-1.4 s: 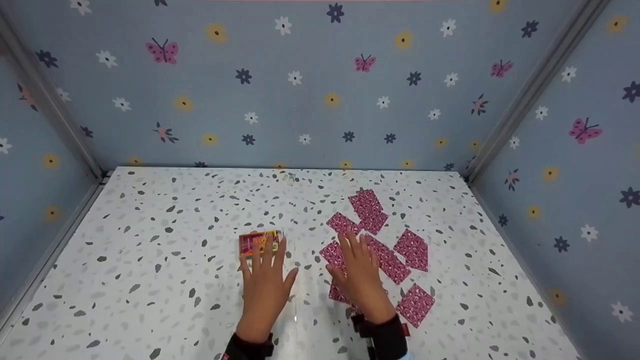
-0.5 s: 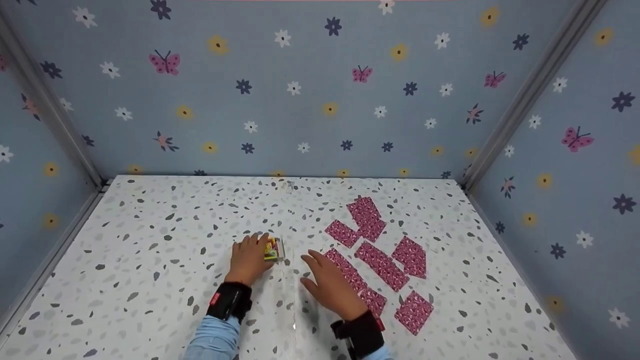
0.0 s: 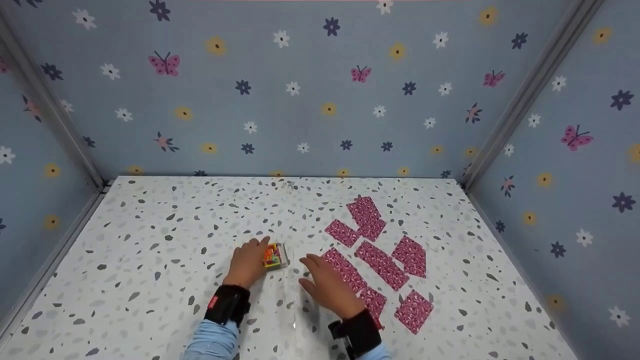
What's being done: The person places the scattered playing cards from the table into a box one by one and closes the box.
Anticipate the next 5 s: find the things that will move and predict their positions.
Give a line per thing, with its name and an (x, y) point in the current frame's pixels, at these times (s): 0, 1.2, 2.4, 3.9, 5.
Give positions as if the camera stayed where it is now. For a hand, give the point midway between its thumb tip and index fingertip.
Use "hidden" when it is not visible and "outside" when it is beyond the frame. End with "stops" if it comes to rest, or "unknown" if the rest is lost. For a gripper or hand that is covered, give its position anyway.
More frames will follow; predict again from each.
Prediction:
colorful playing card box: (268, 258) (300, 268) stops
left hand: (261, 247) (290, 262) stops
right hand: (293, 263) (307, 253) (314, 252) (336, 272) (335, 283)

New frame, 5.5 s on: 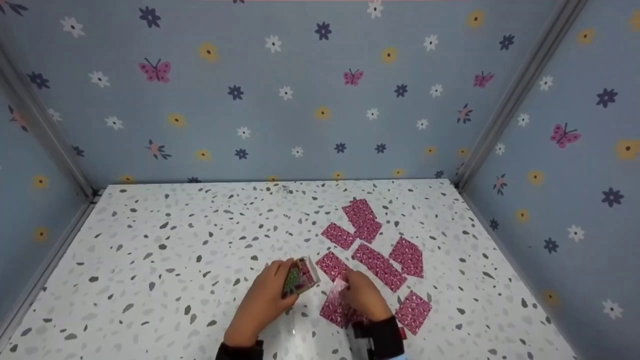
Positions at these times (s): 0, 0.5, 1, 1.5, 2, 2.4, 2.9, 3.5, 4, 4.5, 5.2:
colorful playing card box: (297, 277) (300, 280) (303, 288) (305, 292) (304, 292) (309, 293) (307, 292) stops
pink patterned playing card: (338, 304) (347, 295) (349, 284) (346, 279) (340, 281) (335, 283) (327, 283) (321, 285) (316, 287) hidden hidden
left hand: (289, 272) (292, 276) (297, 282) (301, 284) (301, 283) (305, 284) (302, 284) (301, 284) (300, 283) stops
right hand: (335, 284) (341, 274) (348, 264) (347, 263) (340, 265) (330, 267) (326, 263) (318, 268) (318, 269) (328, 269) (357, 291)

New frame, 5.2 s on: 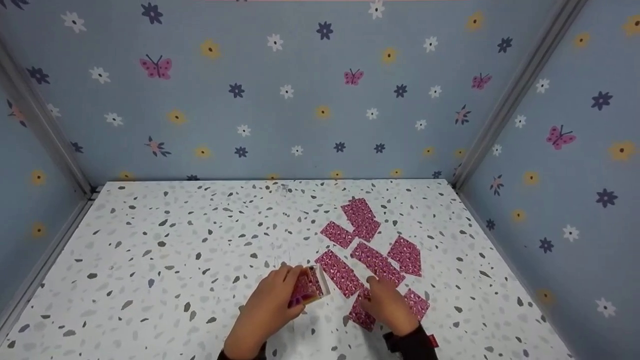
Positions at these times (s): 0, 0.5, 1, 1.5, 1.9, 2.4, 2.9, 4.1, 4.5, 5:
pink patterned playing card: (364, 310) (365, 309) (362, 316) (362, 313) (362, 303) (354, 272) (350, 264) (332, 276) (329, 278) (326, 282)
right hand: (356, 288) (359, 299) (361, 302) (363, 297) (358, 282) (357, 253) (354, 248) (327, 260) stops

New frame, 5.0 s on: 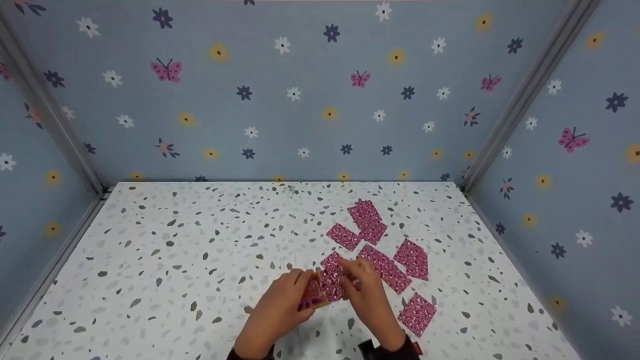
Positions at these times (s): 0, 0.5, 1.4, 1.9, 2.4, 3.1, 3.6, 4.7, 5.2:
right hand: (331, 265) (324, 269) (331, 269) (363, 277) (391, 295) (408, 303) (409, 306) stops

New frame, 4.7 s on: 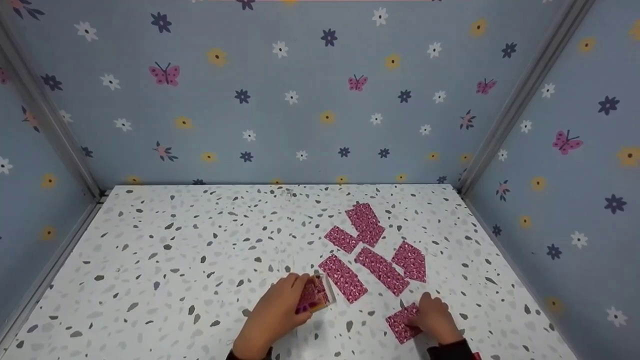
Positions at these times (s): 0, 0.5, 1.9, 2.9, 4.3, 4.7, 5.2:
colorful playing card box: (310, 295) (310, 295) (313, 281) (312, 284) stops
pink patterned playing card: (407, 323) (405, 322) (365, 265) (347, 267) (328, 280) hidden hidden
left hand: (304, 289) (303, 289) (306, 275) stops
right hand: (407, 310) (404, 312) (365, 247) (346, 251) (325, 264) (326, 260) (351, 273)

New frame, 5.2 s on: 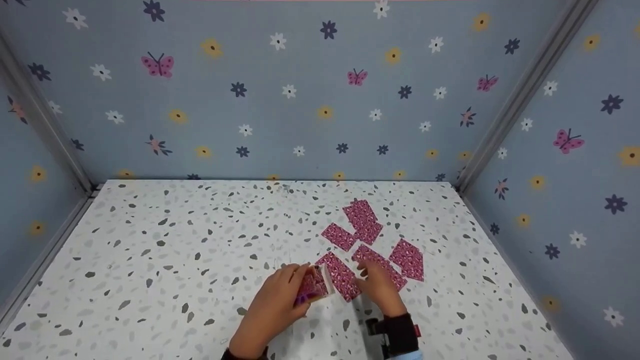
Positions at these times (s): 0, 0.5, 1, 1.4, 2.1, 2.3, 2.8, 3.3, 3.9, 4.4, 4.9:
pink patterned playing card: (348, 285) (347, 285) (347, 284) (348, 287) (352, 287) (353, 286) (355, 276) (358, 260) (336, 261) (333, 266) (327, 269)
right hand: (349, 271) (341, 279) (337, 270) (342, 272) (349, 265) (348, 265) (353, 256) (360, 241) (336, 241) (331, 245) (326, 249)

